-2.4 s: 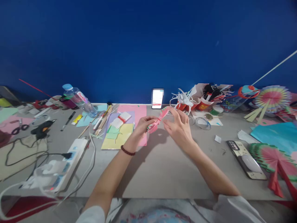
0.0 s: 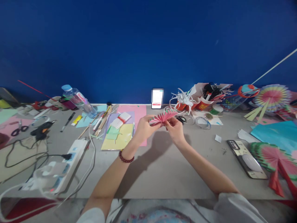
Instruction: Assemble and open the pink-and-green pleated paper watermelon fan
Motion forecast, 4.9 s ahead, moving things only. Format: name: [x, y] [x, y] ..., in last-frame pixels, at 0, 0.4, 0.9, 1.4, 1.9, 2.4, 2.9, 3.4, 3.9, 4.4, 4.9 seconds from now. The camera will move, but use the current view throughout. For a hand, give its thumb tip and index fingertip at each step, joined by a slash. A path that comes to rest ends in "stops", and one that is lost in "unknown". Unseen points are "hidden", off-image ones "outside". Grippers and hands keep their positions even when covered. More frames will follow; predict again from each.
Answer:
pink-and-green pleated paper fan: [163, 119] [163, 117] [158, 118] [159, 119] [158, 120] [156, 118] [155, 117] [161, 120] [158, 137] [162, 141] [161, 142]
left hand: [163, 124]/[162, 121] [161, 121]/[161, 121] [158, 117]/[158, 121] [159, 118]/[159, 122] [160, 119]/[160, 121] [159, 117]/[158, 121] [158, 118]/[157, 121] [162, 120]/[162, 122] [160, 135]/[157, 136] [162, 140]/[162, 140] [160, 141]/[161, 141]
right hand: [164, 120]/[164, 123] [164, 119]/[165, 122] [165, 118]/[164, 120] [165, 120]/[164, 121] [165, 120]/[165, 123] [166, 119]/[165, 120] [167, 118]/[164, 117] [164, 121]/[164, 124] [158, 135]/[159, 139] [161, 138]/[161, 142] [163, 138]/[162, 139]

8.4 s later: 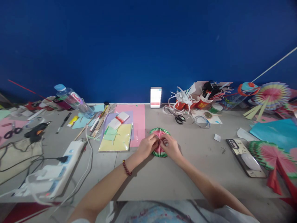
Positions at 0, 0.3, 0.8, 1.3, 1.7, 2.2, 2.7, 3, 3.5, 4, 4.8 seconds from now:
left hand: [158, 141]/[161, 142] [159, 141]/[159, 143] [161, 139]/[159, 143] [160, 138]/[159, 143] [154, 139]/[156, 141] [154, 140]/[155, 142] [154, 139]/[155, 139] stops
right hand: [162, 142]/[160, 141] [162, 142]/[160, 141] [162, 141]/[159, 140] [162, 141]/[159, 142] [164, 140]/[162, 143] [165, 140]/[163, 143] [164, 138]/[163, 140] [168, 136]/[163, 136] [163, 136]/[160, 137] [159, 139]/[157, 139] [160, 138]/[156, 139]

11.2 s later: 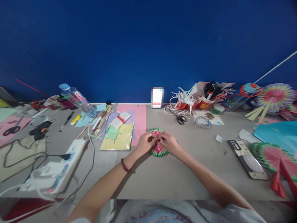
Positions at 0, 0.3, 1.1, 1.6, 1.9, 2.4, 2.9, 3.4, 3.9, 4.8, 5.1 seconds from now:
left hand: [156, 138]/[156, 140] [156, 138]/[156, 140] [156, 138]/[156, 141] [156, 138]/[155, 140] [156, 138]/[155, 139] [156, 138]/[155, 139] [154, 138]/[154, 139] [154, 138]/[154, 139] [154, 138]/[156, 140] [160, 139]/[157, 140] [165, 138]/[159, 135]
right hand: [160, 139]/[158, 141] [163, 137]/[160, 139] [160, 139]/[157, 142] [160, 137]/[158, 139] [163, 136]/[160, 138] [161, 137]/[160, 138] [164, 135]/[163, 139] [163, 135]/[163, 136] [162, 136]/[161, 139] [169, 128]/[167, 125] [164, 130]/[164, 123]

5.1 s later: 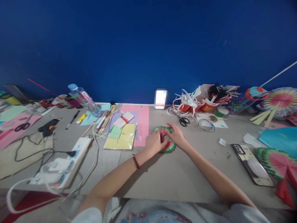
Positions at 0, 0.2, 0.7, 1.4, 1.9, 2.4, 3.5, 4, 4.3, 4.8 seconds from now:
pink-and-green pleated paper fan: [165, 139] [166, 136] [164, 122] [163, 124] [164, 123] [164, 123] [164, 124] [162, 128] [157, 122] [158, 123]
left hand: [168, 139]/[161, 136] [165, 137]/[163, 134] [161, 122]/[159, 125] [158, 124]/[156, 128] [157, 124]/[158, 127] [157, 124]/[159, 125] [156, 125]/[159, 126] [163, 128]/[163, 129] [159, 121]/[157, 122] [159, 121]/[156, 123]
right hand: [166, 131]/[166, 125] [169, 128]/[170, 122] [166, 118]/[166, 120] [164, 120]/[164, 122] [165, 118]/[165, 122] [166, 119]/[166, 122] [165, 120]/[167, 123] [165, 120]/[165, 123] [173, 115]/[174, 112] [171, 117]/[172, 115]

